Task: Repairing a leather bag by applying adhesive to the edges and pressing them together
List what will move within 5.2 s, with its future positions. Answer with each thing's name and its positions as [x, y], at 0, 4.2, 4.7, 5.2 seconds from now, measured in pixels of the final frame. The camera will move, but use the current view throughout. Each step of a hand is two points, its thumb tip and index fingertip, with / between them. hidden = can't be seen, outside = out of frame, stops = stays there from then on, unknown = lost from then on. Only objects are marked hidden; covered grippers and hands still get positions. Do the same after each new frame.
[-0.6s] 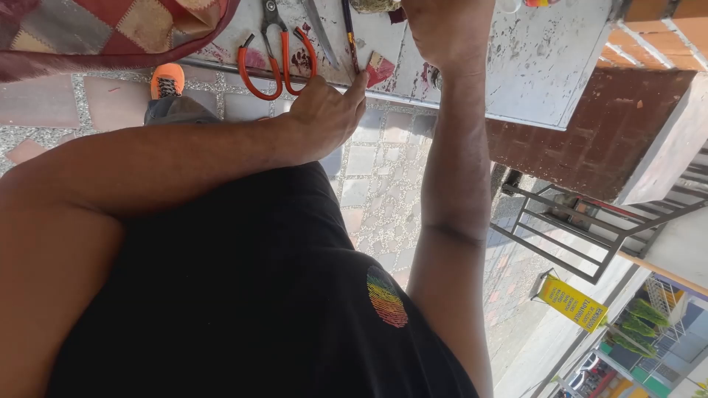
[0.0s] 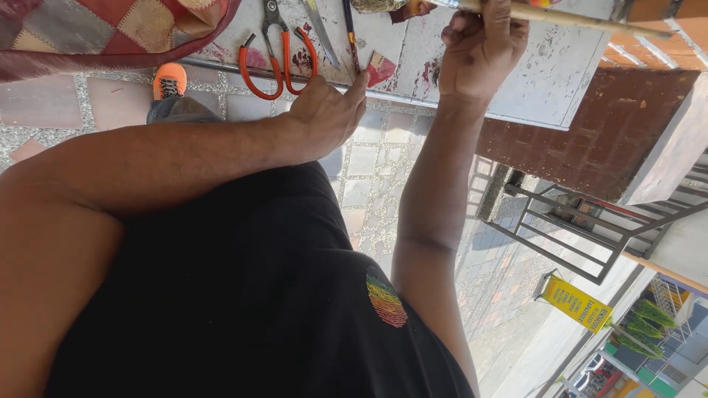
long wooden-handled glue brush: [542, 14] [494, 139] [466, 179] [478, 158]
small red leather patch: [381, 69] hidden hidden [392, 77]
right hand: [506, 3]/[497, 0] [434, 76]/[440, 83] [397, 108]/[400, 114] [404, 93]/[407, 96]

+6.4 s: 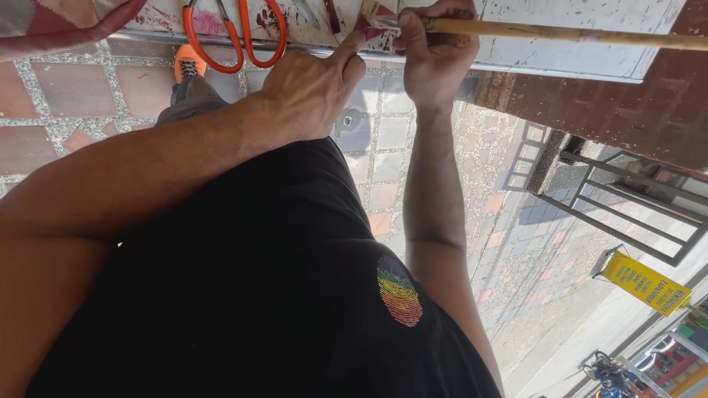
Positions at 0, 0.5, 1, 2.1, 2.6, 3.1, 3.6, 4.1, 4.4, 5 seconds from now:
long wooden-handled glue brush: [548, 32] [548, 51] [543, 45] [389, 1] stops
small red leather patch: [374, 21] [376, 24] [374, 25] outside [149, 60] outside outside outside outside outside
burgundy patchwork leather bag: [50, 22] [50, 22] [50, 22] [50, 22] [50, 22] [46, 4] outside outside stops
left hand: [335, 86]/[348, 61] [335, 88]/[346, 67] [332, 86]/[346, 62] [159, 33]/outside outside outside outside outside outside outside
right hand: outside/[433, 6] [418, 14]/[433, 21] [405, 2]/[414, 19] outside [170, 52]/[190, 39] outside/[22, 63] outside outside outside outside

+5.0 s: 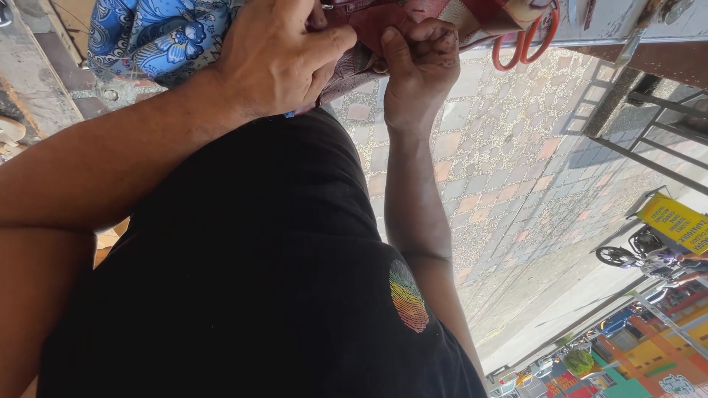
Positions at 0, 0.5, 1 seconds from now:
left hand: [336, 35]/[345, 39] [332, 47]/[319, 40] [330, 40]/[318, 38]

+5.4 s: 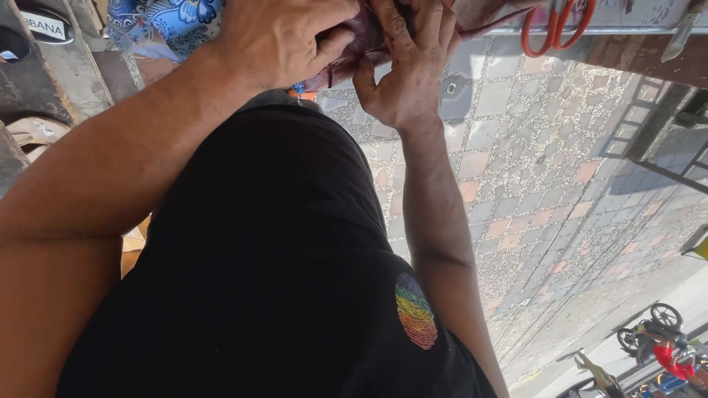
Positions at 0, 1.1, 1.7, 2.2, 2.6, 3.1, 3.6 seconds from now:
burgundy patchwork leather bag: [398, 22] [429, 17] [432, 16] [439, 16] [441, 14] [436, 19] [439, 5]
right hand: [366, 65]/outside [362, 62]/[374, 12] [368, 72]/[378, 12] [373, 78]/[394, 23] [363, 85]/[392, 18] [375, 82]/[397, 22] [381, 77]/outside

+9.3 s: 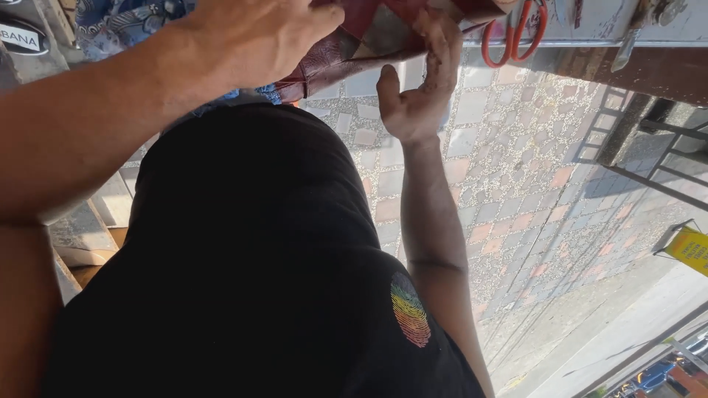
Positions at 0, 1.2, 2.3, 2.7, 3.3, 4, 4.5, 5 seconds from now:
burgundy patchwork leather bag: [376, 31] [388, 22] [376, 24] [362, 29] outside outside outside outside
small round glue jar lid: [668, 10] [668, 10] [668, 10] [668, 10] [668, 10] [696, 7] outside outside
right hand: [387, 64]/[419, 12] [370, 79]/[368, 19] [379, 100]/[383, 87] [387, 1]/[425, 38] outside [617, 42]/[628, 43] [676, 13]/[692, 4] outside

